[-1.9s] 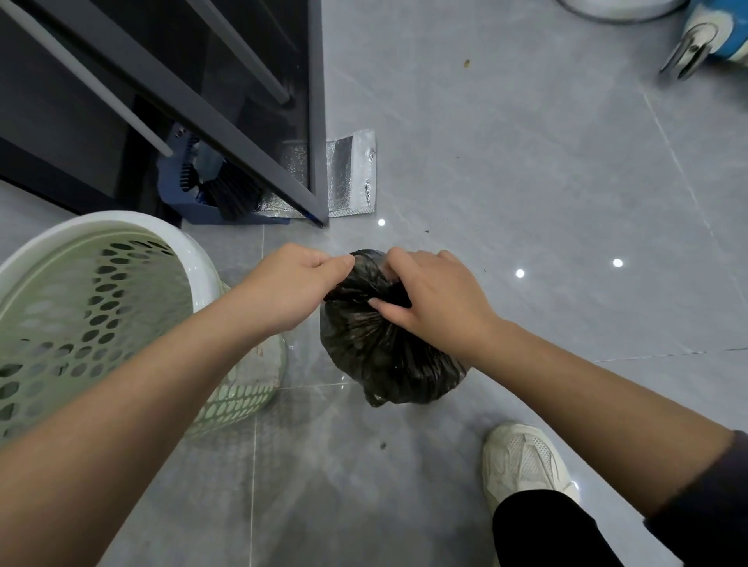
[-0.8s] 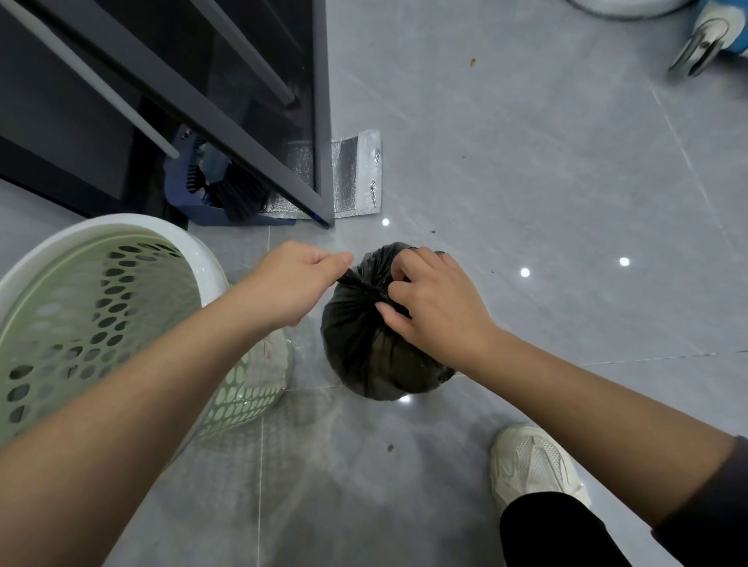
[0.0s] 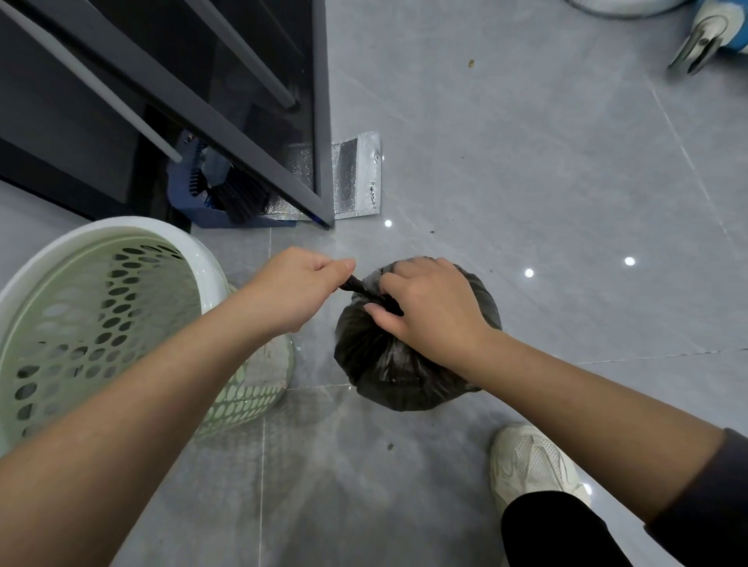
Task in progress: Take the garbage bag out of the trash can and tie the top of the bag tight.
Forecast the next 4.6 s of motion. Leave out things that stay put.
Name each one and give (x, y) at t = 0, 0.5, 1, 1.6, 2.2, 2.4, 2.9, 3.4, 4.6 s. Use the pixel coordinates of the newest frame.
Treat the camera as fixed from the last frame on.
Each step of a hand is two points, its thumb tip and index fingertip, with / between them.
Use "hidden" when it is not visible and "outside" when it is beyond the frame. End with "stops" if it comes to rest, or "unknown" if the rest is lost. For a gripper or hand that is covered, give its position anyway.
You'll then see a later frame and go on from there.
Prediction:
small black garbage bag: (400, 348) (404, 363) (371, 349) (375, 348) (391, 343) (403, 343) (404, 343) (396, 348) (402, 361)
left hand: (354, 257)/(344, 293) (350, 262)/(332, 295) (346, 265)/(327, 300) (342, 261)/(334, 297) (315, 269)/(330, 257) (353, 309)/(373, 271) (339, 277)/(329, 315) (354, 310)/(346, 321) (357, 327)/(326, 342)
right hand: (368, 303)/(392, 297) (358, 311)/(376, 297) (363, 312)/(385, 303) (359, 313)/(381, 311) (364, 309)/(375, 318) (367, 308)/(374, 315) (371, 301)/(387, 311) (367, 308)/(383, 320) (377, 330)/(397, 340)

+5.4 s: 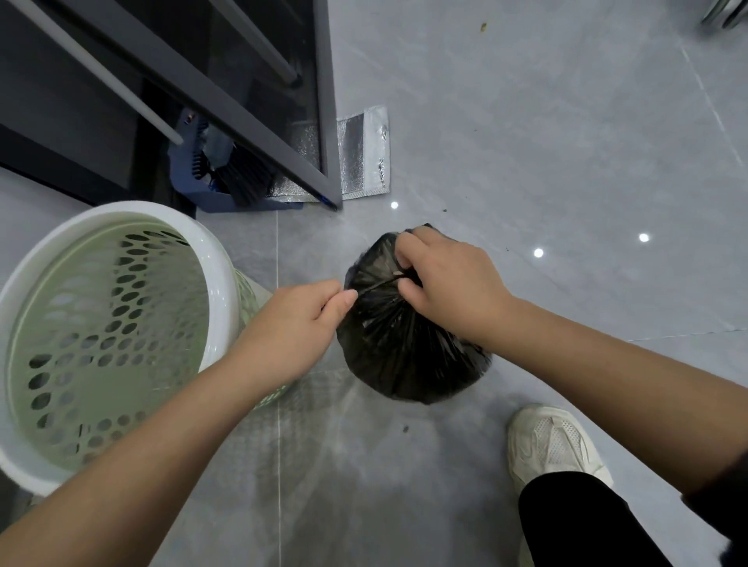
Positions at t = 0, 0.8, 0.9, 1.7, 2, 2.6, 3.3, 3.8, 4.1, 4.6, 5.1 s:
small black garbage bag: (407, 325) (406, 307) (416, 310) (427, 355) (430, 346) (442, 335) (442, 324) stops
left hand: (353, 289)/(329, 323) (398, 335)/(388, 356) (375, 313)/(375, 343) (440, 279)/(450, 274) (429, 287)/(432, 280) (421, 275)/(421, 271) (429, 298)/(432, 282) (414, 296)/(415, 304) (399, 265)/(394, 275) (430, 298)/(432, 299) (422, 299)/(425, 305)
right hand: (398, 271)/(405, 263) (408, 288)/(407, 299) (424, 283)/(418, 295) (439, 325)/(437, 334) (436, 323)/(428, 327) (425, 295)/(425, 290) (443, 290)/(427, 283) (443, 292)/(434, 289) (437, 283)/(435, 281) (437, 291)/(431, 287) (433, 304)/(433, 302)

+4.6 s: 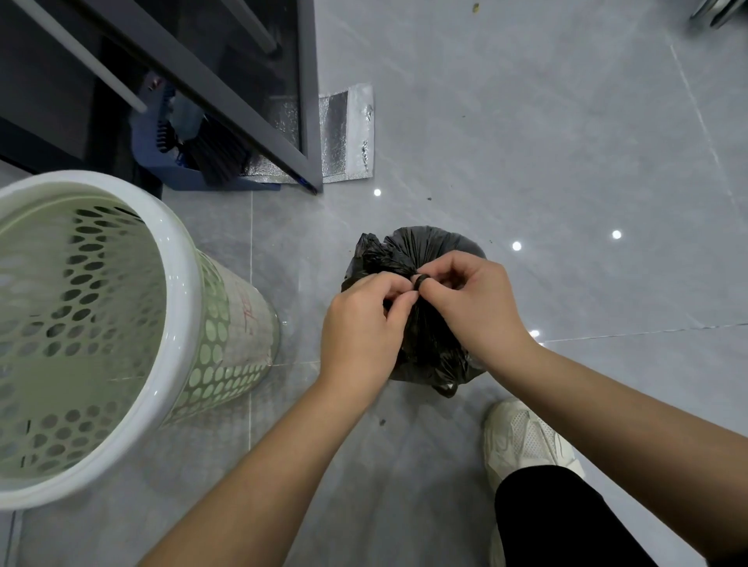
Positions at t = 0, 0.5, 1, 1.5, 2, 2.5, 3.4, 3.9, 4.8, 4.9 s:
small black garbage bag: (421, 313) (420, 315) (413, 315) (420, 311) (418, 307) (409, 281) (419, 331) (425, 334) hidden hidden
left hand: (412, 290)/(414, 291) (403, 291)/(407, 297) (404, 281)/(409, 285) (408, 277)/(414, 277) (408, 285)/(417, 283) (403, 280)/(411, 277) (388, 287)/(396, 288) (395, 320)/(386, 293) unknown
right hand: (420, 283)/(414, 279) (415, 297)/(416, 295) (417, 281)/(412, 279) (418, 276)/(417, 280) (415, 282)/(421, 295) (418, 276)/(408, 283) (412, 307)/(411, 291) (421, 304)/(419, 305) unknown

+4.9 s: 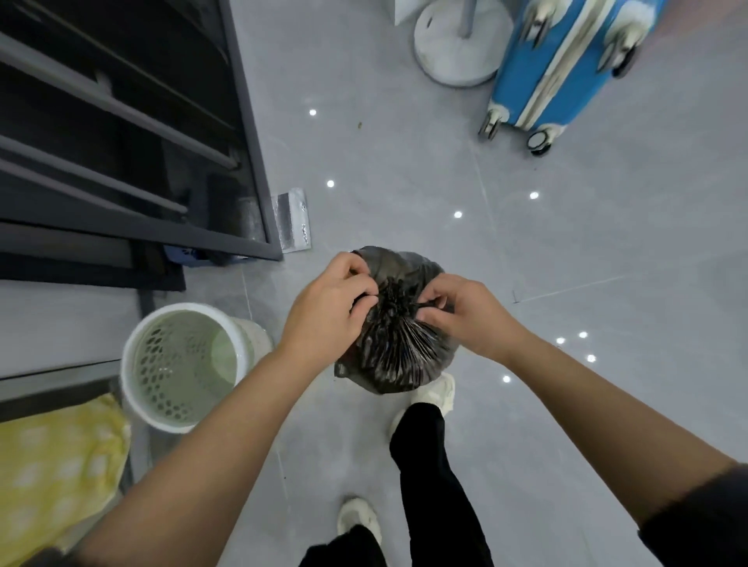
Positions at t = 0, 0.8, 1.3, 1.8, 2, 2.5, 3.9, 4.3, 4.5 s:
small black garbage bag: (397, 325) outside outside outside outside outside outside outside outside
left hand: (372, 297)/(374, 298) outside outside outside outside outside outside outside outside
right hand: (415, 317)/(419, 311) outside outside outside outside outside outside outside outside

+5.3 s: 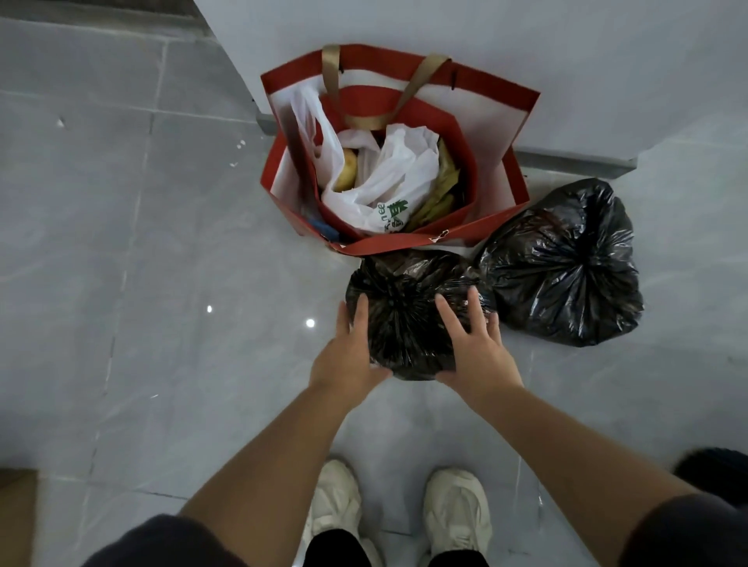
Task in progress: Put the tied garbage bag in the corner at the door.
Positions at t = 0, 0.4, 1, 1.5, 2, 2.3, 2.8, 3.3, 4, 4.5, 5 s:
left hand: (392, 369)/(364, 295) (396, 344)/(374, 282) outside unknown
right hand: (437, 372)/(443, 293) (437, 354)/(442, 289) outside/(335, 520) unknown

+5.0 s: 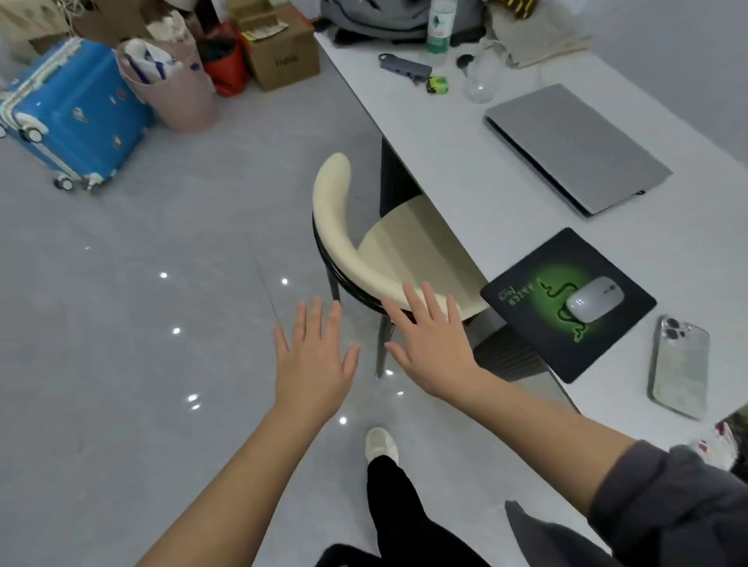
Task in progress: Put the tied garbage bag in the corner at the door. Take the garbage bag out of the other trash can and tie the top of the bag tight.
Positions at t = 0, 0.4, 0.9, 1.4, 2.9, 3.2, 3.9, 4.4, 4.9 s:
black garbage bag with paper waste: (722, 444) (722, 444) (722, 444) (722, 444) (706, 440) (708, 444) (701, 452) (680, 447) (679, 444)
left hand: (354, 342)/(331, 299) (430, 476)/(399, 421) (602, 566)/(553, 518) outside/(703, 507) (654, 440)/(655, 444) (638, 432)/(645, 439) (673, 421)/(681, 424) (655, 422)/(656, 425) (641, 426)/(632, 433)
right hand: (387, 339)/(388, 295) (462, 478)/(457, 423) (646, 553)/(619, 502) outside/(738, 500) (689, 436)/(689, 416) (688, 437)/(687, 416) (696, 435)/(692, 415) (674, 398)/(663, 395) (719, 409)/(714, 408)

